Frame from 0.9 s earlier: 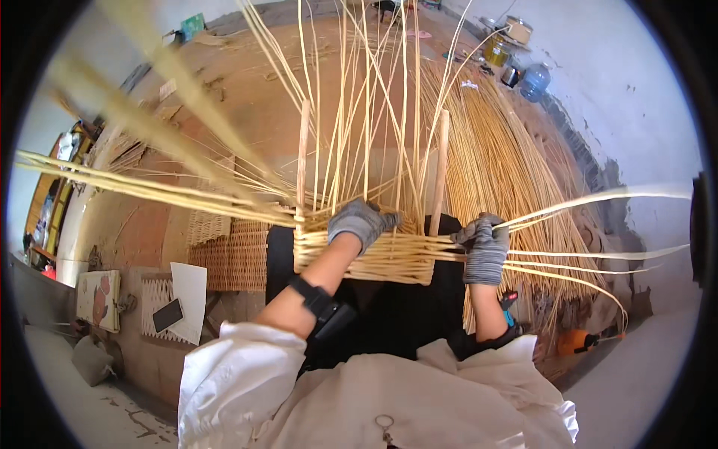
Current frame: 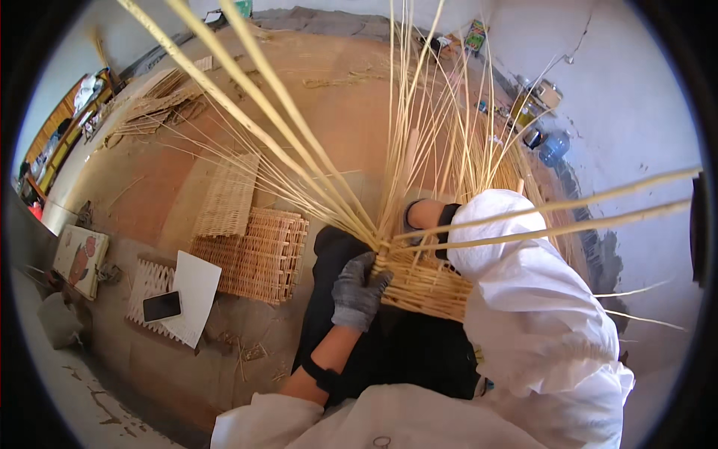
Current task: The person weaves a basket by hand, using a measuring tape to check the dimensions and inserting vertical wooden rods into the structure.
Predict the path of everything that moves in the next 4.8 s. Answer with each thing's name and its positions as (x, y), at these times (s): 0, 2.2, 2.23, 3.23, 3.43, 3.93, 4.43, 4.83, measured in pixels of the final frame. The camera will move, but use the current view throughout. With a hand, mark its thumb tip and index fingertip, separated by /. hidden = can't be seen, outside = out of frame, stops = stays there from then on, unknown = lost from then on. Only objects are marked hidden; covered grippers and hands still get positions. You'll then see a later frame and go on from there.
partly woven wicker basket: (424, 281) (407, 279) (407, 279) (412, 282) (417, 285) (413, 286) (425, 274) (449, 251)
left hand: (386, 274)/(371, 257) (466, 278)/(458, 245) (465, 284)/(465, 240) (528, 304)/(519, 304) (447, 270)/(441, 254) (458, 259)/(465, 245) (356, 201)/(369, 218) (353, 197)/(362, 210)
right hand: (419, 236)/(419, 229) (517, 202)/(515, 198) (523, 201)/(518, 201) (471, 262)/(468, 268) (466, 286)/(461, 276) (457, 274)/(464, 269) (487, 214)/(491, 226) (504, 190)/(511, 198)

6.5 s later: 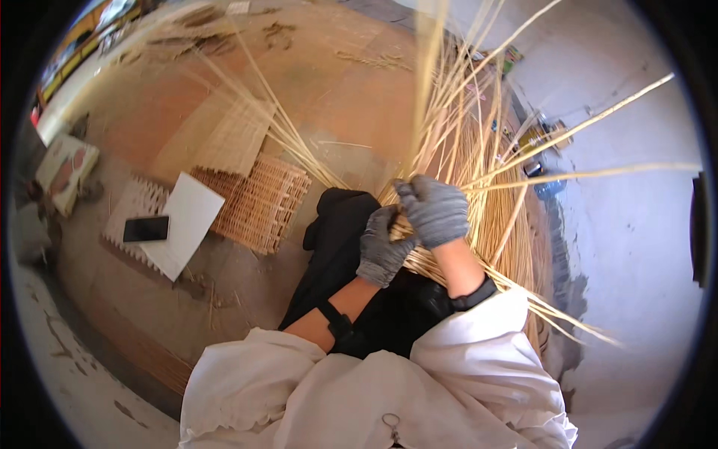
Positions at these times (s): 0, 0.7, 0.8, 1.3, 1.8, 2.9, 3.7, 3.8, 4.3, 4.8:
partly woven wicker basket: (432, 249) (429, 250) (427, 254) (414, 251) (426, 258) (419, 257) (429, 255) stops
left hand: (416, 238)/(398, 210) (411, 235)/(401, 216) (406, 224)/(397, 209) (404, 220)/(394, 210) (414, 251)/(420, 221) (452, 274)/(441, 240) (402, 241)/(420, 218) (393, 246)/(415, 224) (427, 268)/(426, 230) (444, 200)/(422, 202)
right hand: (398, 185)/(415, 195) (474, 244)/(469, 243) (474, 246)/(469, 240) (453, 151)/(453, 159) (495, 237)/(489, 234) (521, 268)/(518, 262) (441, 225)/(436, 222) (480, 246)/(477, 244) (469, 224)/(469, 221) (497, 251)/(497, 236)

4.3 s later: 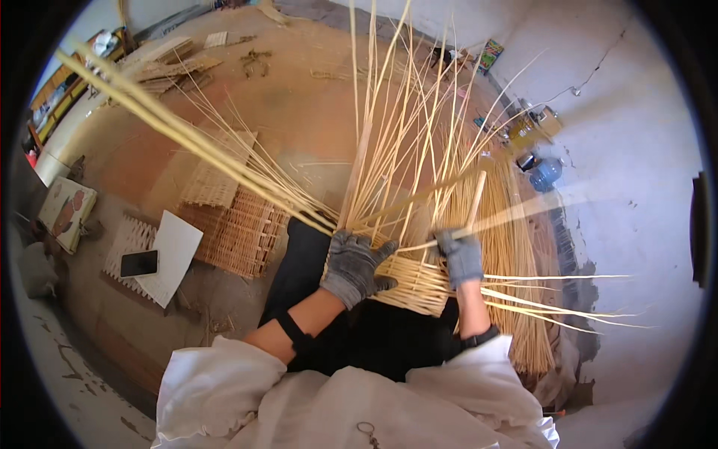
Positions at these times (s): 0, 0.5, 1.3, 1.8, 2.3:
partly woven wicker basket: (398, 275) (393, 273) (398, 276) (401, 273) (384, 270)
left hand: (394, 281)/(391, 243) (408, 209)/(387, 214) (373, 257)/(358, 238) (335, 244)/(336, 227) (354, 244)/(357, 225)
right hand: (436, 230)/(438, 227) (464, 256)/(464, 239) (442, 261)/(442, 254) (267, 238)/(286, 233) (429, 235)/(427, 233)

